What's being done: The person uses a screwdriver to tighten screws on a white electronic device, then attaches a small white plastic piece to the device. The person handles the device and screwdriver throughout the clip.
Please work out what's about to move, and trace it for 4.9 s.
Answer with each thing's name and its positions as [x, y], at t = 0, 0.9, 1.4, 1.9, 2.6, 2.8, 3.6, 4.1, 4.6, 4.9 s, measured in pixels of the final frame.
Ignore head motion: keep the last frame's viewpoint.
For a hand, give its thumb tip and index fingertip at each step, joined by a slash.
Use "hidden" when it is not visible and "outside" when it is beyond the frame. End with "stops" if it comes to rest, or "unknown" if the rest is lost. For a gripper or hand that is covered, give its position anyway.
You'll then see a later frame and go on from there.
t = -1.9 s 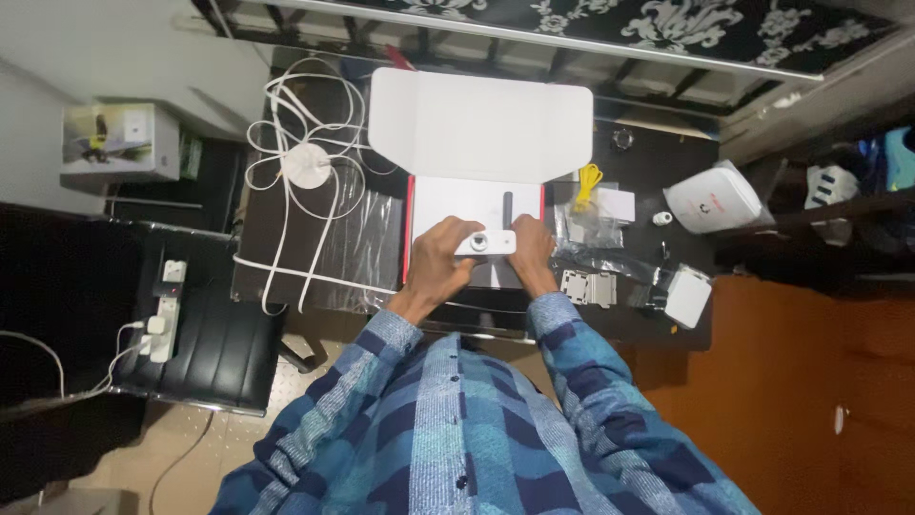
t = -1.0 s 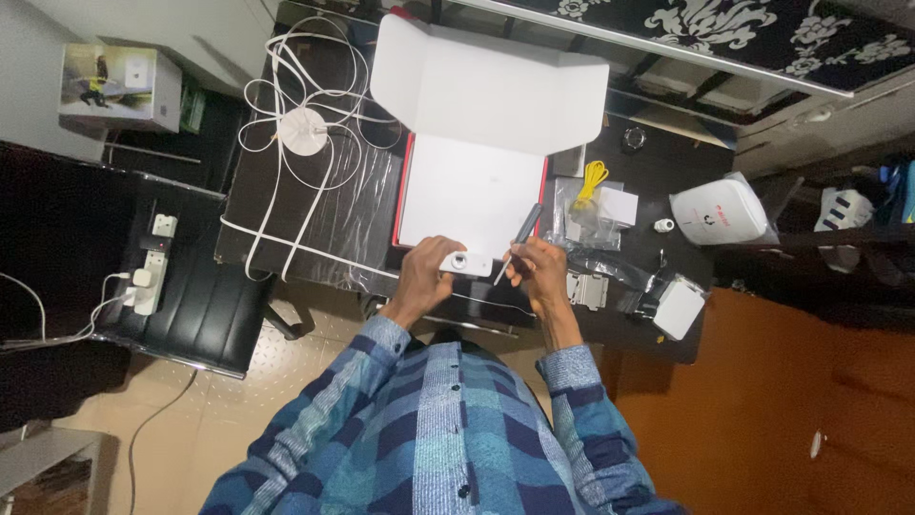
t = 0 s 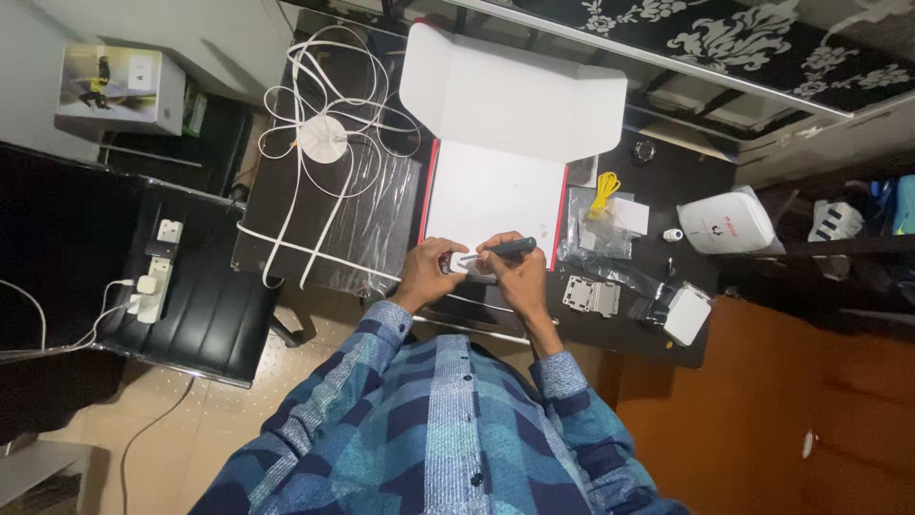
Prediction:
black-handled screwdriver: [502, 249] [504, 255] [498, 261] [491, 257] [481, 256] stops
left hand: [461, 275]/[465, 252] [472, 273]/[476, 255] [482, 276]/[484, 250] [480, 272]/[485, 249] [477, 275]/[485, 249] [479, 275]/[484, 250] [474, 263]/[472, 252] [472, 268]/[486, 251] stops
right hand: [485, 253]/[487, 247] [479, 254]/[513, 236] [485, 245]/[500, 261] [482, 247]/[497, 258] [477, 258]/[487, 257] [474, 259]/[485, 262] [476, 251]/[484, 244] [475, 267]/[488, 224] [485, 269]/[483, 234] [477, 258]/[501, 270]

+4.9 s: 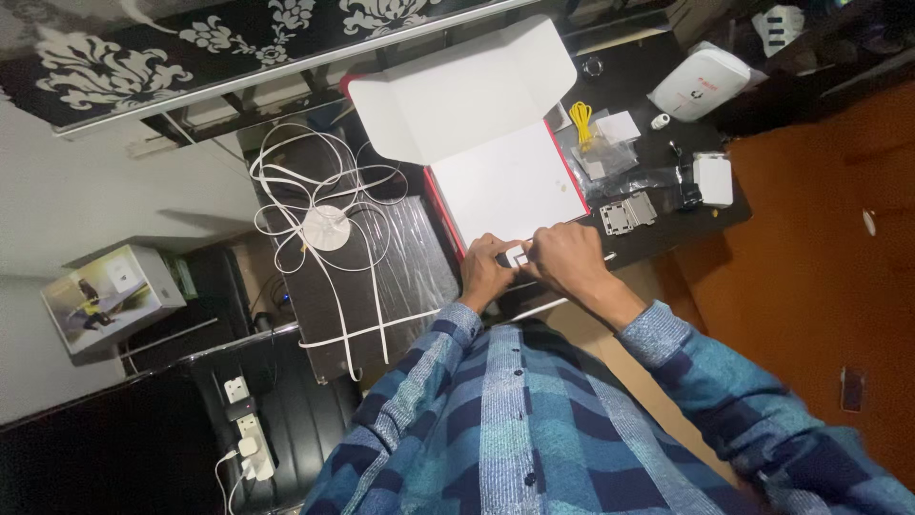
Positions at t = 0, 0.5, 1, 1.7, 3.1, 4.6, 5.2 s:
left hand: [524, 263]/[520, 244] [514, 258]/[520, 243] [519, 262]/[521, 242] [517, 266]/[516, 243] [494, 263]/[496, 243] stops
right hand: [520, 254]/[548, 251] [533, 250]/[530, 252] [529, 243]/[527, 211] [529, 249]/[520, 210] [502, 244]/[495, 215] [515, 254]/[496, 213] [510, 251]/[498, 214]

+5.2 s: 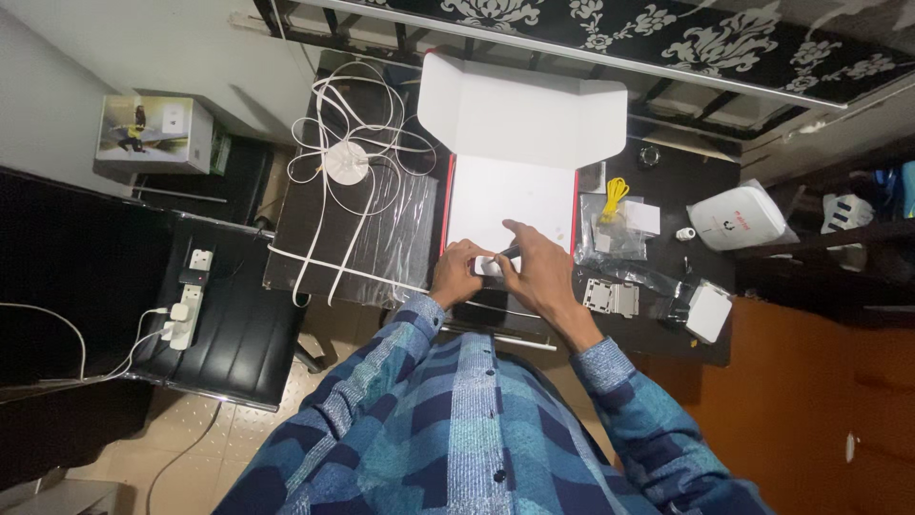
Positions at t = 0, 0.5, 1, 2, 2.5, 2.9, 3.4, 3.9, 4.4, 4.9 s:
white electronic device: [489, 266] [486, 269] [489, 268] [517, 269] stops
black-handled screwdriver: [509, 253] [506, 254] [503, 248] [561, 265] [555, 262] [558, 263] [561, 264] [554, 264] [548, 268] [537, 268]
left hand: [476, 275]/[492, 258] [484, 280]/[488, 257] [496, 272]/[488, 258] [510, 279]/[524, 257] [521, 282]/[524, 259] [529, 285]/[523, 260] [527, 284]/[525, 258] [526, 282]/[524, 258] [528, 282]/[524, 259] [517, 280]/[523, 261]
right hand: [500, 258]/[506, 222] [491, 252]/[514, 229] [494, 258]/[495, 246] [545, 265]/[555, 261] [535, 263]/[563, 275] [539, 267]/[566, 246] [545, 256]/[559, 258] [544, 249]/[560, 257] [543, 262]/[565, 273] [543, 259]/[547, 258]

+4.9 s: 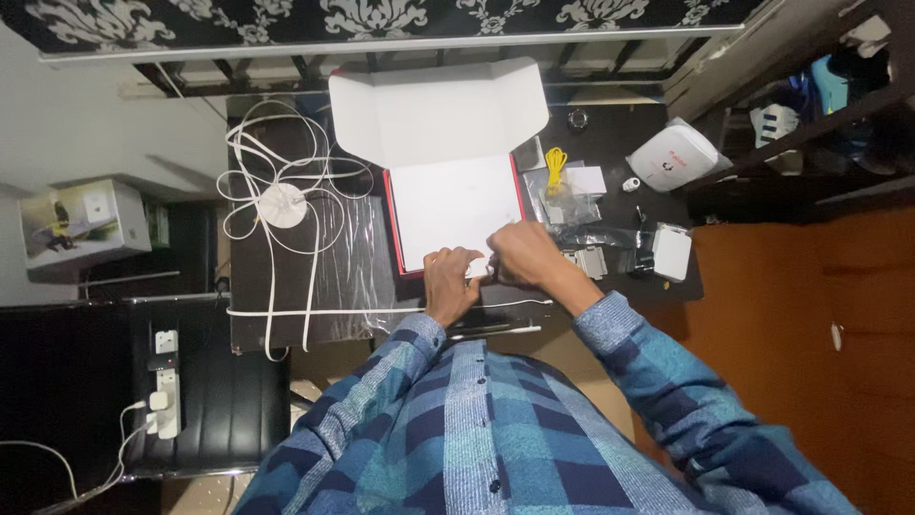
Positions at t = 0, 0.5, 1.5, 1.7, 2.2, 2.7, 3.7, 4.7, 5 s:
right hand: [497, 250]/[501, 248] [503, 258]/[504, 255] [505, 257]/[506, 253] [488, 273]/[491, 255] [486, 253]/[507, 257] [487, 263]/[496, 250] [507, 264]/[506, 255] [490, 252]/[516, 258] [509, 268]/[513, 252]

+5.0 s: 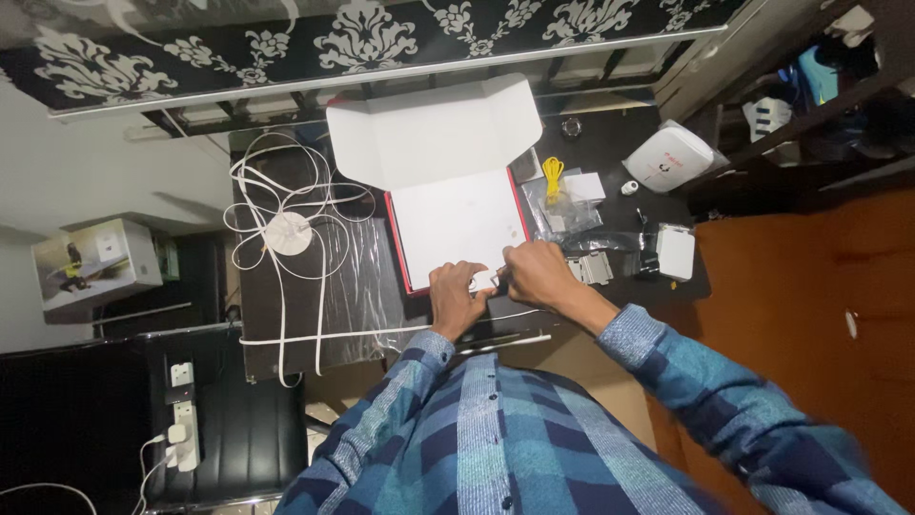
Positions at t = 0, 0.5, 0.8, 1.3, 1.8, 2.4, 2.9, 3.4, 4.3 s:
right hand: [514, 283]/[517, 267] [517, 272]/[505, 268] [513, 287]/[504, 272] [504, 280]/[486, 244] [489, 279]/[494, 238] [497, 268]/[508, 229] [500, 272]/[508, 238] [503, 275]/[509, 231] [513, 281]/[496, 231]

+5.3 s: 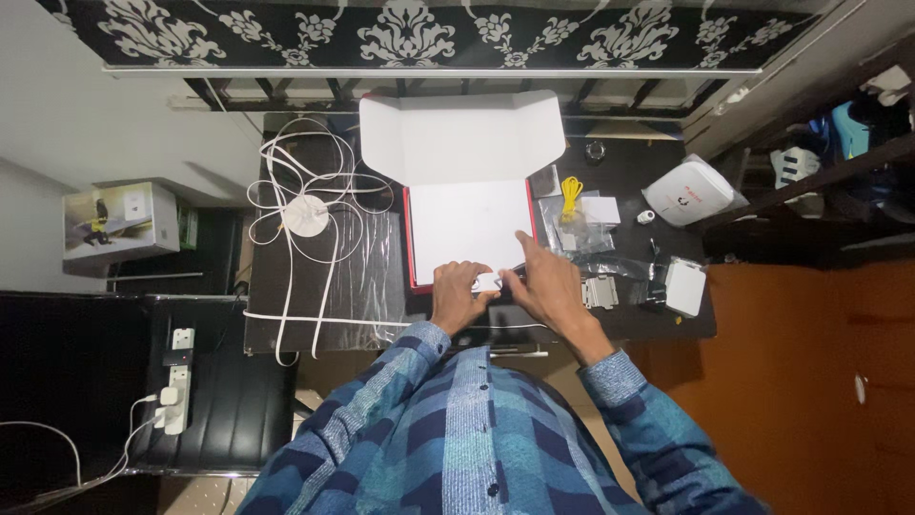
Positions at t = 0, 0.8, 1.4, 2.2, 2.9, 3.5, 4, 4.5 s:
black-handled screwdriver: [516, 272] [517, 269] [522, 266] [531, 236] [483, 232] stops
small white plastic cover: hidden hidden hidden hidden hidden [475, 280] [504, 268] [511, 263]
left hand: [500, 295]/[488, 274] [499, 293]/[489, 275] [500, 295]/[488, 274] [492, 295]/[486, 273] [479, 294]/[461, 254] [477, 293]/[465, 257] [481, 295]/[463, 258] [482, 299]/[468, 264]
right hand: [510, 275]/[522, 236] [512, 279]/[514, 261] [511, 277]/[517, 250] [514, 245]/[528, 237] [485, 246]/[495, 234] [477, 287]/[479, 273] [495, 271]/[498, 260] [522, 268]/[526, 264]

